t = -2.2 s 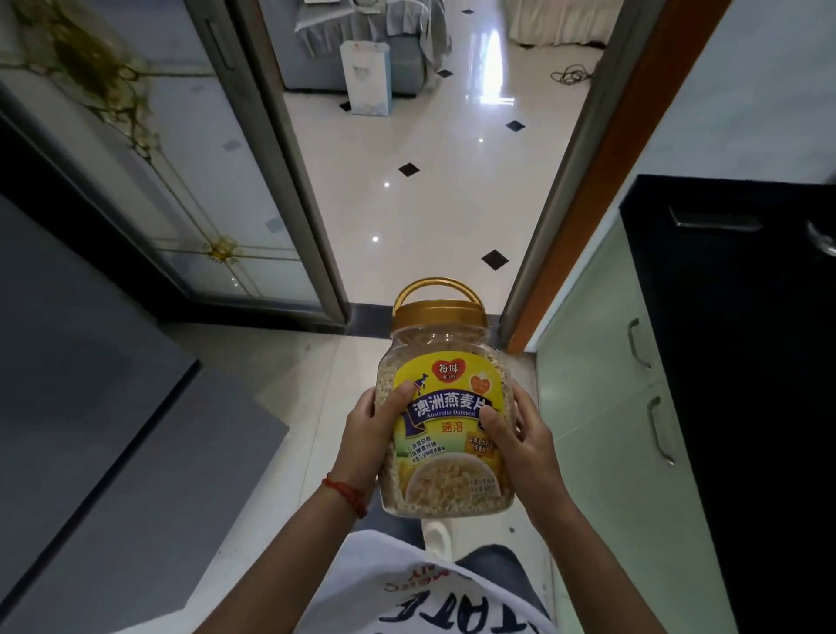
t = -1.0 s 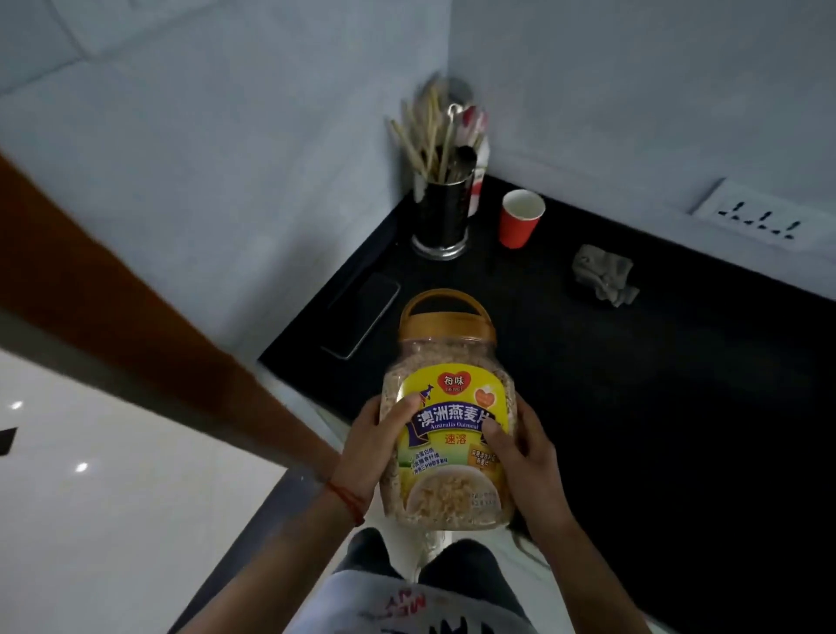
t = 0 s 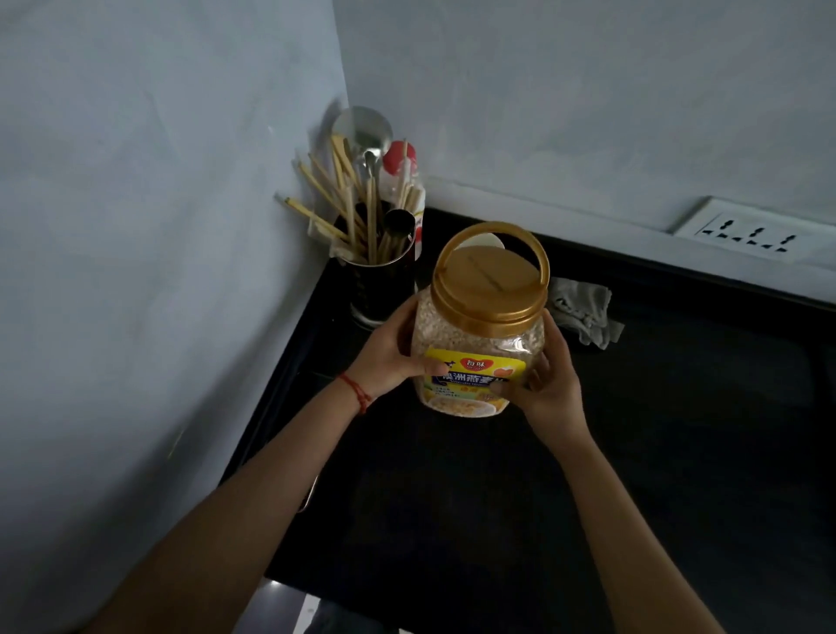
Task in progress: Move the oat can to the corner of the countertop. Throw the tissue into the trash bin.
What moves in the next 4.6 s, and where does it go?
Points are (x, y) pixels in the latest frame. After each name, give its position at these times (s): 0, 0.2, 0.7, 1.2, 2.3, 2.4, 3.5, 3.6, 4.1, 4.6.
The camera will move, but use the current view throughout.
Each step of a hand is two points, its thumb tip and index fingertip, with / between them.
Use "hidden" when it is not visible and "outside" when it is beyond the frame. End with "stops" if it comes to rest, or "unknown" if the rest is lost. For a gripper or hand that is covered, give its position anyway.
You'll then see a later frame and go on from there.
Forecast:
clear oat jar with gold lid and yellow label: (478, 335) (480, 320) (479, 288) (477, 294) hidden hidden hidden hidden hidden hidden
left hand: (458, 369)/(439, 298) (452, 365)/(431, 288) (448, 326)/(423, 284) (491, 430)/(486, 416) outside outside outside outside outside outside
right hand: (490, 388)/(535, 314) (490, 371)/(538, 301) (486, 340)/(537, 279) (600, 493)/(605, 473) outside outside unknown

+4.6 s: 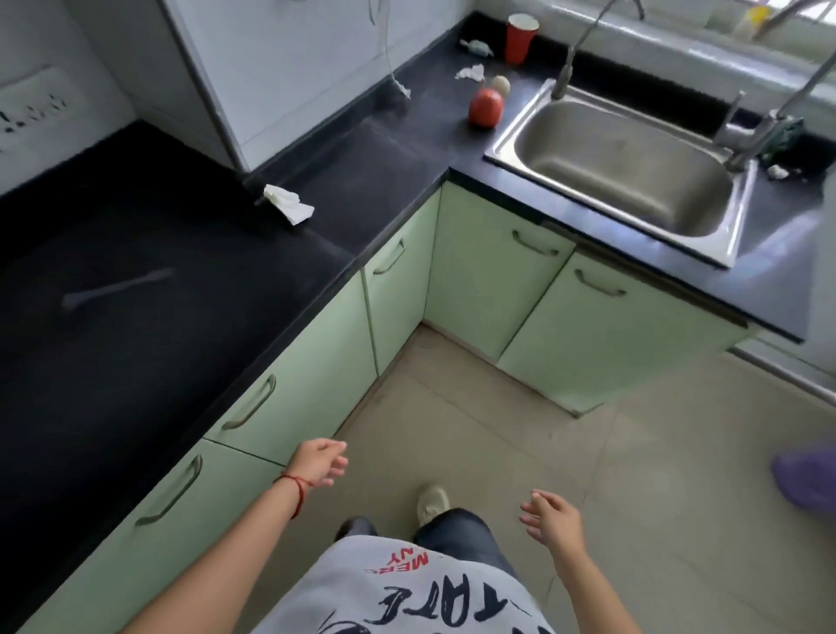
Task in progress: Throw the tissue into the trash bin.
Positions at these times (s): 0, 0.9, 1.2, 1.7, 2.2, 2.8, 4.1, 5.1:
crumpled white tissue: (287, 204) (287, 204) (287, 204) (295, 216) (357, 209) (584, 308) outside outside
left hand: (342, 444)/(346, 449) (303, 266)/(293, 270) (298, 290)/(280, 297) (297, 288)/(277, 291) (299, 272)/(287, 277) (479, 261)/(474, 264) outside outside
right hand: (533, 498)/(528, 494) (379, 227)/(373, 224) (316, 194)/(308, 189) (294, 211)/(275, 207) (354, 207)/(346, 198) (579, 305)/(583, 297) outside outside

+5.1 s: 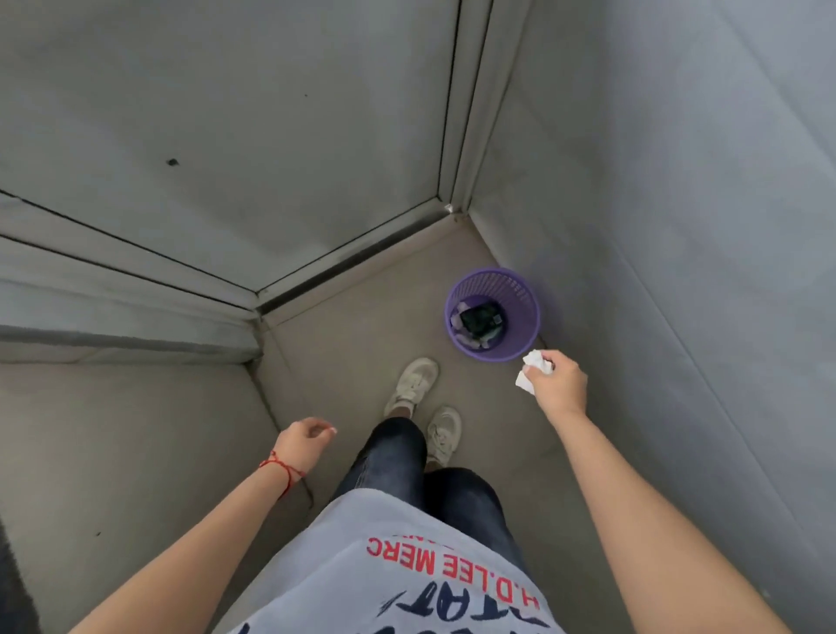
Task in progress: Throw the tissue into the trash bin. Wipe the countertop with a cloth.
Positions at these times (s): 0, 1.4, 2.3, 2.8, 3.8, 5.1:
crumpled white tissue: (533, 370) (513, 329) hidden hidden hidden hidden
left hand: (333, 428)/(333, 432) (417, 315)/(407, 321) outside outside outside outside
right hand: (531, 368)/(530, 357) (581, 461)/(587, 459) outside outside outside outside

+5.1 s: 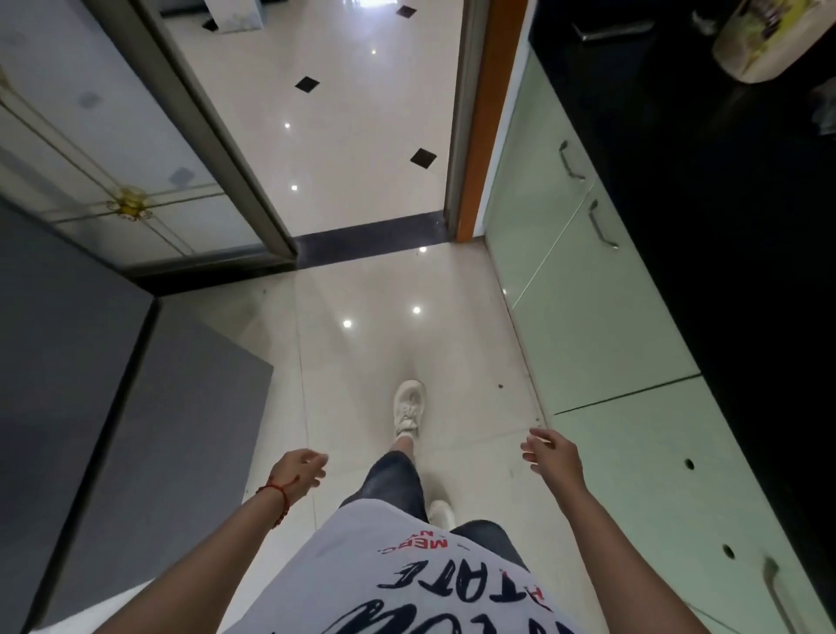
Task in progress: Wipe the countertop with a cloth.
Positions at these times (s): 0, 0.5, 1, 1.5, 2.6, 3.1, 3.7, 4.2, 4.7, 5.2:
gray cloth: (824, 107) (824, 107) (824, 107) (824, 107) (832, 103) (817, 135) (663, 330) (446, 517) outside outside
left hand: (325, 455)/(325, 463) (392, 261)/(389, 273) (515, 179)/(511, 189) (677, 98)/(669, 110) (691, 140)/(704, 144) (688, 140)/(716, 136) (681, 229)/(689, 252) (595, 413)/(592, 415) (635, 630)/(630, 629) outside
right hand: (528, 440)/(525, 433) (537, 314)/(534, 314) (604, 242)/(604, 226) (729, 145)/(732, 145) (824, 108)/outside (808, 139)/outside (650, 313)/(667, 337) (435, 509)/(447, 517) outside outside

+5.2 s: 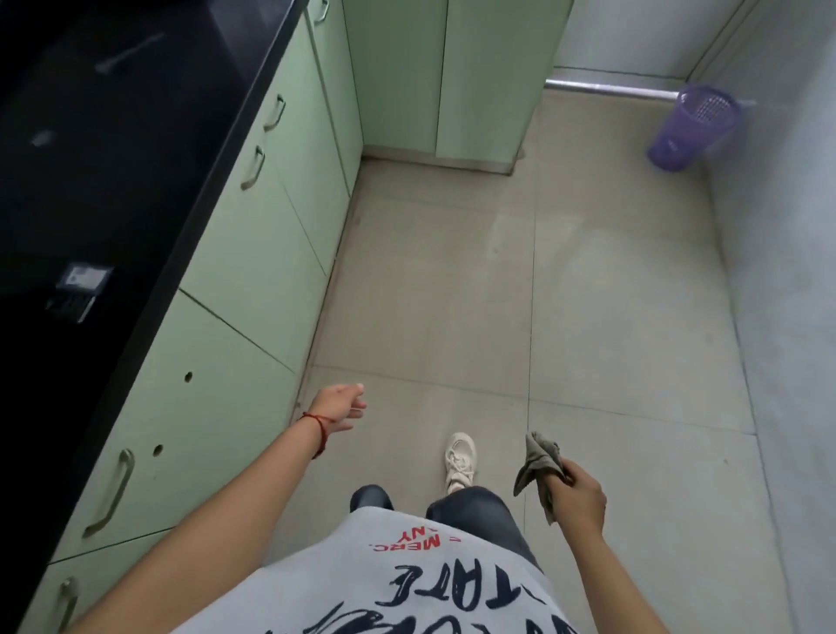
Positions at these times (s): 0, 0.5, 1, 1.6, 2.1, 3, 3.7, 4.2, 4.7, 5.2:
gray cloth: (541, 468) (523, 254) (455, 98) outside outside outside (104, 20) (88, 32) (58, 64) (19, 96)
left hand: (364, 387)/(366, 394) (349, 337)/(355, 339) (330, 160)/(335, 162) (273, 62)/(276, 79) (191, 84)/(168, 95) (179, 95)/(158, 108) (182, 97)/(159, 109) (152, 133)/(131, 155) stops
right hand: (547, 468)/(540, 461) (528, 274)/(522, 271) (471, 135)/(464, 135) outside outside (163, 43)/(132, 44) (153, 61)/(129, 72) (142, 68)/(118, 86) (109, 99)/(85, 118) (63, 126)/(28, 139)

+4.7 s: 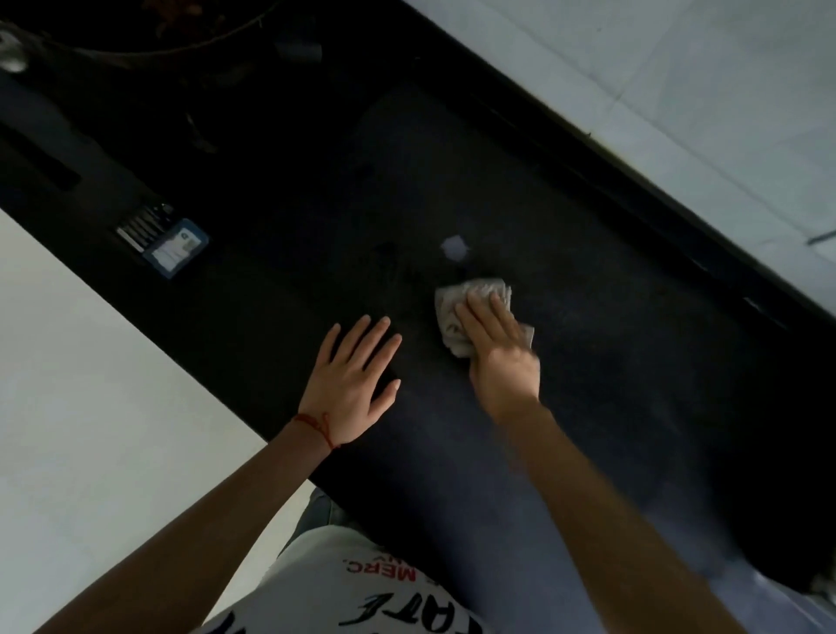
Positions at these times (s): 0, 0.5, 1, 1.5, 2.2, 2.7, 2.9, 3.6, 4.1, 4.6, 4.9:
gray cloth: (475, 315) (458, 251) (459, 236) (455, 325) (363, 439) (152, 493) (133, 461) outside outside outside outside
left hand: (394, 379)/(389, 339) (394, 376)/(391, 337) (395, 376)/(392, 337) (394, 379)/(389, 340) (251, 560)/(241, 519) outside outside outside outside outside outside
right hand: (477, 347)/(455, 307) (456, 277)/(446, 236) (456, 261)/(449, 218) (457, 353)/(440, 319) (398, 451)/(366, 423) (159, 498)/(147, 477) (134, 466)/(134, 446) outside/(1, 313) outside outside outside

